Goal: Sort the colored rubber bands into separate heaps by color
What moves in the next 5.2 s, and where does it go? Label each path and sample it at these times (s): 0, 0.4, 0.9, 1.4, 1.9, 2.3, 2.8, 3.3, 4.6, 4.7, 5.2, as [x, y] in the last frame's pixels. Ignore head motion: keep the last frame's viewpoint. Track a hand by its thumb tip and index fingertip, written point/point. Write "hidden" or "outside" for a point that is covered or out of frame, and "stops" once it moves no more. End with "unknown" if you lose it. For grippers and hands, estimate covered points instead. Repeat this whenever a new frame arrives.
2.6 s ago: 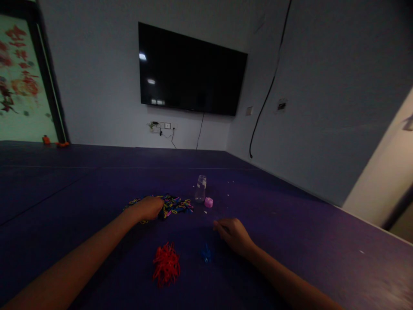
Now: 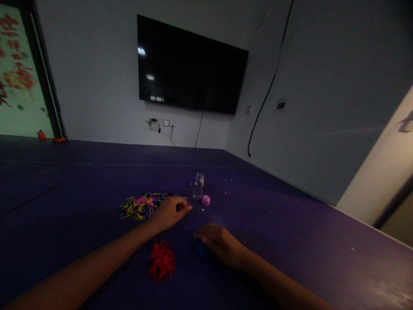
left hand: [190, 209]/[185, 216] [172, 202]/[169, 208] [162, 191]/[163, 198] [161, 192]/[166, 196] [154, 189]/[158, 197] [165, 202]/[167, 201] [165, 205]/[170, 203] [164, 204]/[166, 207] [163, 202]/[168, 203] [162, 202]/[166, 203] [159, 201]/[165, 200]
right hand: [204, 240]/[194, 244] [205, 246]/[196, 254] [204, 238]/[202, 247] [195, 276]/[192, 270] [203, 250]/[194, 245] [201, 252]/[194, 248] stops

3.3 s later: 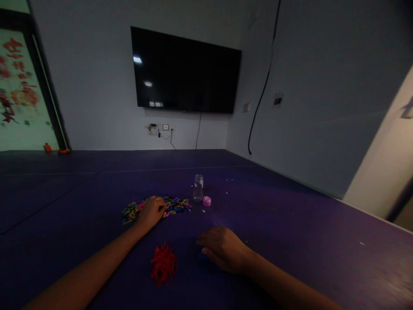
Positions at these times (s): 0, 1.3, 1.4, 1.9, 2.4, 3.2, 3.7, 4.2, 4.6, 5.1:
left hand: [165, 207]/[168, 211] [165, 206]/[169, 207] [163, 205]/[168, 206] [161, 204]/[166, 203] [163, 206]/[167, 203] [162, 205]/[168, 202] [161, 202]/[167, 201] [162, 206]/[168, 206] [161, 206]/[168, 207] [163, 202]/[167, 202]

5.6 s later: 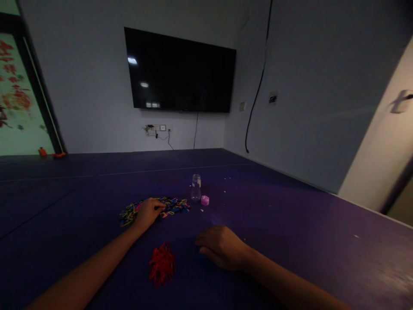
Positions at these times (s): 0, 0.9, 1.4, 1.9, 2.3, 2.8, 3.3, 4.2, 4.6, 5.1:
blue rubber band: [165, 206] [164, 200] [190, 220] [205, 246] [202, 254] hidden hidden hidden hidden hidden
left hand: [163, 208]/[167, 209] [162, 200]/[164, 198] [187, 222]/[190, 221] [201, 252]/[212, 244] [194, 228]/[200, 224] [158, 202]/[162, 202] [170, 214]/[171, 214] [169, 212]/[170, 217] stops
right hand: [200, 253]/[195, 251] [200, 252]/[196, 250] [205, 225]/[207, 234] [204, 229]/[203, 233] [202, 236]/[195, 240] [202, 249]/[196, 262] [200, 242]/[199, 248] stops

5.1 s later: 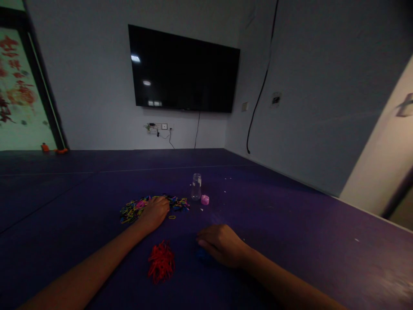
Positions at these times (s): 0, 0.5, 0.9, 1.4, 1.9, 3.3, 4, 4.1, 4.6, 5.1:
blue rubber band: hidden [170, 206] [193, 225] [200, 236] hidden hidden hidden hidden hidden hidden
left hand: [168, 209]/[170, 213] [168, 207]/[169, 211] [190, 225]/[191, 231] [199, 235]/[199, 241] [171, 212]/[172, 212] [164, 209]/[172, 206] [165, 209]/[170, 210] [168, 211]/[172, 213] [166, 212]/[173, 214] [170, 212]/[177, 214]
right hand: [199, 243]/[197, 249] [199, 243]/[198, 249] [204, 227]/[205, 236] [203, 230]/[201, 237] [198, 267]/[192, 260] [199, 252]/[194, 251] stops

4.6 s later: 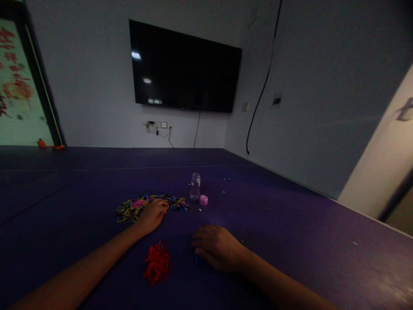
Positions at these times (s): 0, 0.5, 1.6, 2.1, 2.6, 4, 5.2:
left hand: [164, 211]/[171, 214] [168, 212]/[175, 213] [166, 213]/[175, 214] [166, 213]/[175, 213] [166, 208]/[172, 211] [173, 217]/[181, 210] [178, 219]/[182, 211]
right hand: [196, 253]/[192, 251] [195, 253]/[192, 252] [196, 253]/[192, 252] [196, 252]/[192, 252] [195, 251]/[193, 250] [202, 211]/[196, 206] [188, 218]/[180, 215]

